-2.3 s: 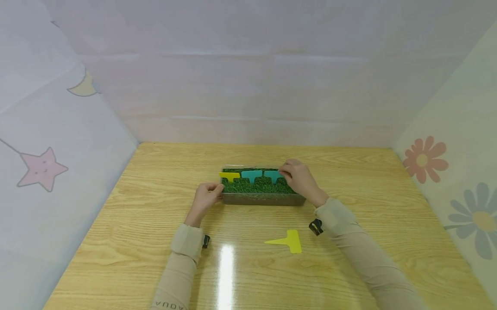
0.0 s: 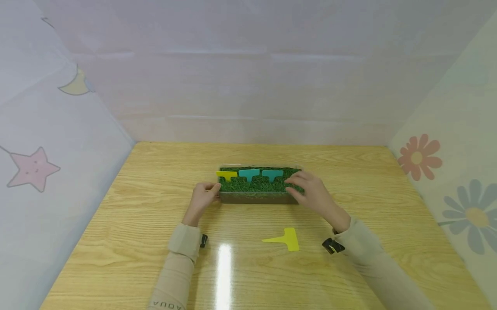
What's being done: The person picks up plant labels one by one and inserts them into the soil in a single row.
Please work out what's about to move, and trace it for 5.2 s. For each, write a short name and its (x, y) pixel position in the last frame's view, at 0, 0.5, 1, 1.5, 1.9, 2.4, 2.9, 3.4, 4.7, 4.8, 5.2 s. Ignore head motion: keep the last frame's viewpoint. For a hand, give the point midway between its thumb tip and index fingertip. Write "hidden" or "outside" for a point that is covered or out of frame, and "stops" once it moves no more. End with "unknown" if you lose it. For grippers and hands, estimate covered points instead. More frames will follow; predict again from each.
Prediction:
yellow T-shaped plant label: (287, 239) (287, 239) (287, 239) (287, 239) (287, 239) (287, 239) (285, 237) (284, 237) (279, 231) stops
right hand: (291, 188) (294, 204) (297, 220) (297, 228) (297, 231) (295, 231) (295, 234) (295, 235) (293, 231) (294, 230) (293, 226)

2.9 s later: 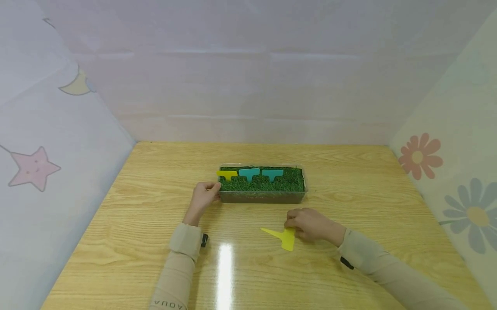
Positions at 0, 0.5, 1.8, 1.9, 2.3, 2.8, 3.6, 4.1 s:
yellow T-shaped plant label: (285, 237) (284, 237) (279, 231) (279, 231) (282, 230) (284, 223) (284, 219) (283, 215)
right hand: (295, 233) (295, 235) (293, 231) (294, 229) (293, 225) (296, 219) (296, 215) (296, 213)

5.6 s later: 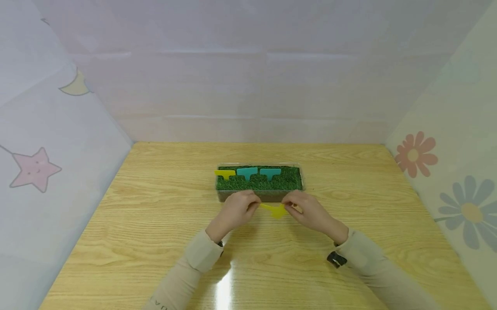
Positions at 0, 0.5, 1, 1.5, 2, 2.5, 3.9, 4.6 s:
yellow T-shaped plant label: (276, 210) (276, 199) (276, 194) (277, 194) (279, 194) (284, 194) (294, 188) (303, 180)
left hand: (266, 205) (261, 199) (260, 198) (261, 197) (258, 195) (244, 191) (221, 183) (222, 185)
right hand: (288, 207) (293, 202) (289, 200) (287, 200) (291, 199) (296, 199) (307, 193) (318, 183)

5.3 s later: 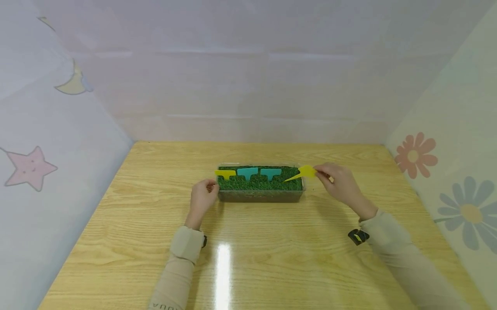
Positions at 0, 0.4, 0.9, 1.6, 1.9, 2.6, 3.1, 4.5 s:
yellow T-shaped plant label: (304, 172) (305, 169) (299, 169) (295, 168) (294, 168) (294, 169) stops
right hand: (321, 173) (319, 167) (313, 167) (307, 166) (306, 166) (306, 167) (305, 167) (303, 171)

